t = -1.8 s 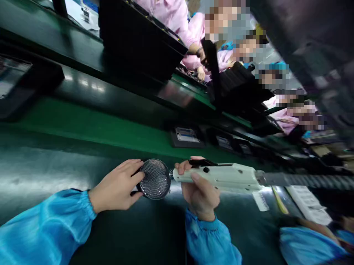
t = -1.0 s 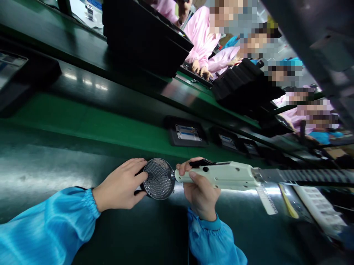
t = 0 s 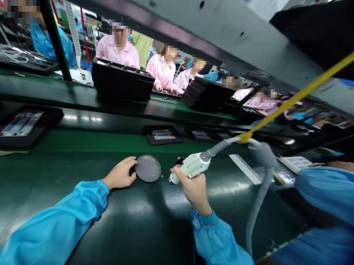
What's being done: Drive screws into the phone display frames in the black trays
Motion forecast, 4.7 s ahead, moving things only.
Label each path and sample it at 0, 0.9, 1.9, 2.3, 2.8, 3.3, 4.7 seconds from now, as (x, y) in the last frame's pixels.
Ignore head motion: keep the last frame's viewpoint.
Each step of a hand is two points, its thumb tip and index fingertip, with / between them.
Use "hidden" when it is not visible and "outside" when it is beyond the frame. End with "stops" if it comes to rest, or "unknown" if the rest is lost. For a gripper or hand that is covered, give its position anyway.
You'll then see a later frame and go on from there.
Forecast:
white electric screwdriver: (191, 166) (164, 171) (186, 165) (191, 162) (212, 149) (225, 155) (155, 195)
black tray: (163, 135) (163, 135) (163, 135) (153, 134) (133, 180) (148, 234) (148, 234)
phone display frame with blue strips: (163, 134) (163, 134) (163, 134) (154, 133) (130, 180) (143, 247) (144, 229)
left hand: (136, 171)/(138, 163) (143, 156)/(142, 152) (147, 148)/(146, 142) (143, 145)/(141, 139) (90, 216)/(93, 210) outside/(136, 257) (149, 257)/(145, 233)
right hand: (174, 166)/(176, 167) (170, 192)/(167, 189) (176, 172)/(179, 163) (182, 168)/(184, 161) (201, 148)/(204, 144) (193, 150)/(201, 148) (151, 198)/(149, 188)

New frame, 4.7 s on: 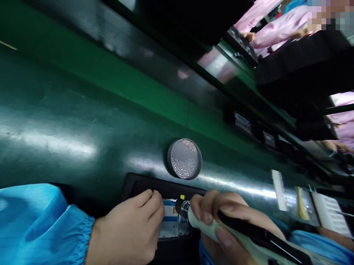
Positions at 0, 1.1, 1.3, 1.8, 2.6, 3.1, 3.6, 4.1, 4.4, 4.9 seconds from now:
white electric screwdriver: (254, 243) outside outside outside outside outside outside outside outside (306, 157)
black tray: (160, 219) (160, 219) (160, 219) (160, 219) (160, 219) (160, 219) (160, 219) (146, 201) (154, 94) (132, 62)
phone display frame with blue strips: (165, 219) (165, 219) (165, 216) (195, 263) (174, 242) (167, 236) (157, 211) (134, 194) (143, 91) (132, 61)
left hand: (161, 243)/(158, 215) (164, 234)/(163, 205) (156, 219)/(160, 206) outside/(191, 260) outside/(192, 257) outside/(193, 253) (169, 233)/(185, 217) (147, 176)/(144, 175) (148, 84)/(144, 75) (186, 98)/(185, 89)
right hand: (216, 220)/(225, 209) (210, 220)/(221, 214) (296, 202)/(316, 190) outside outside outside outside outside (346, 164)/(353, 168) (308, 152)/(298, 148)

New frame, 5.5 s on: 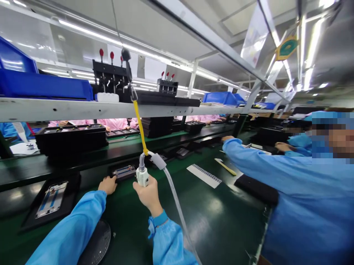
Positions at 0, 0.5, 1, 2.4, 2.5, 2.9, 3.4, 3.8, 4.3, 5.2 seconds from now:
white electric screwdriver: (142, 177) (142, 173) (149, 174) (96, 220) (96, 220) (83, 262) outside outside outside (147, 194)
black tray: (123, 172) (93, 197) outside outside stops
phone display frame with blue strips: (124, 172) (87, 199) outside outside outside outside outside outside outside outside
left hand: (117, 184)/(114, 179) (63, 232)/(63, 224) outside outside outside outside outside outside outside outside
right hand: (135, 182)/(140, 183) (137, 181)/(139, 174) (137, 180)/(143, 179) (80, 232)/(87, 225) (81, 231)/(88, 222) outside/(77, 253) outside outside outside (132, 195)/(139, 189)

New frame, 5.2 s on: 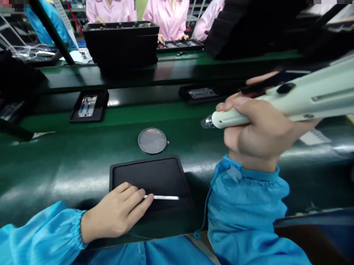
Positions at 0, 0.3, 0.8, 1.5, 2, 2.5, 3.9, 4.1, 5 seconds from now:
white electric screwdriver: (293, 97) (314, 97) (319, 92) (324, 89) (304, 90) (292, 92) (313, 79) (306, 81) (302, 92)
phone display frame with blue strips: (152, 197) (152, 196) (152, 197) (154, 199) (156, 198) (155, 198) (153, 196) (150, 184) (143, 179)
left hand: (141, 206)/(152, 195) (141, 204)/(153, 194) (144, 205)/(161, 196) (140, 208)/(160, 198) (142, 204)/(158, 196) (145, 204)/(157, 196) (143, 203)/(167, 195) (144, 184)/(156, 175) (136, 164)/(135, 165)
right hand: (240, 99)/(261, 91) (250, 92)/(270, 89) (242, 98)/(283, 83) (240, 97)/(281, 81) (236, 97)/(261, 87) (230, 100)/(258, 87) (225, 100)/(248, 89) (225, 98)/(242, 89) (241, 90)/(262, 88)

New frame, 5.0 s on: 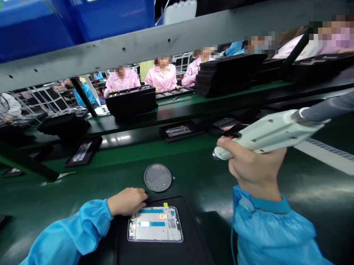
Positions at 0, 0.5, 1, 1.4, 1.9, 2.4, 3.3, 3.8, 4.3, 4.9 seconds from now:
white electric screwdriver: (263, 136) (260, 133) (242, 133) (234, 135) (241, 133) (212, 143) (159, 161) (160, 163) (176, 156) (162, 183)
black tray: (160, 232) (140, 161) (129, 143) (124, 145) stops
black tray: (179, 131) (179, 131) (179, 131) (174, 128) (160, 151) (162, 231) stops
phone display frame with blue strips: (155, 225) (136, 157) (128, 139) (122, 145) stops
phone display frame with blue strips: (179, 130) (179, 130) (179, 130) (174, 125) (156, 149) (154, 176) (152, 223) stops
left hand: (145, 203)/(144, 204) (127, 154)/(127, 153) (136, 143)/(133, 139) (166, 144)/(163, 140) (131, 177)/(131, 174) unknown
right hand: (218, 134)/(233, 133) (221, 132)/(236, 130) (212, 135)/(223, 133) (210, 136)/(218, 132) (212, 135)/(220, 135) (188, 145)/(197, 142) (147, 168)/(150, 163) (147, 169)/(150, 164) (170, 154)/(170, 145) (156, 191)/(153, 179)

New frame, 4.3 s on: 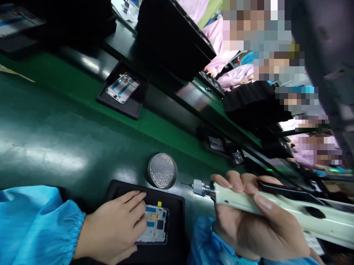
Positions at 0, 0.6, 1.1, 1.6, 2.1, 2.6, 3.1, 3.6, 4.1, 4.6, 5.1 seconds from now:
white electric screwdriver: (282, 213) (247, 246) (224, 238) (217, 236) (214, 238) (295, 200) (260, 172) (261, 170) (259, 168) (255, 169) (255, 170)
phone display frame with blue strips: (145, 224) (145, 224) (145, 224) (145, 224) (145, 224) (152, 228) (164, 264) outside outside outside outside
left hand: (140, 247)/(144, 216) (142, 244)/(144, 214) (142, 245)/(145, 215) (141, 245)/(145, 216) (141, 245)/(145, 216) (140, 237)/(151, 223) outside/(158, 262) outside outside outside outside
right hand: (255, 193)/(263, 180) (194, 218)/(200, 202) (179, 213)/(185, 201) (175, 211)/(180, 201) (170, 215)/(174, 206) (245, 173)/(261, 174) (229, 163)/(234, 162) (232, 162)/(238, 164) (228, 161)/(235, 162) stops

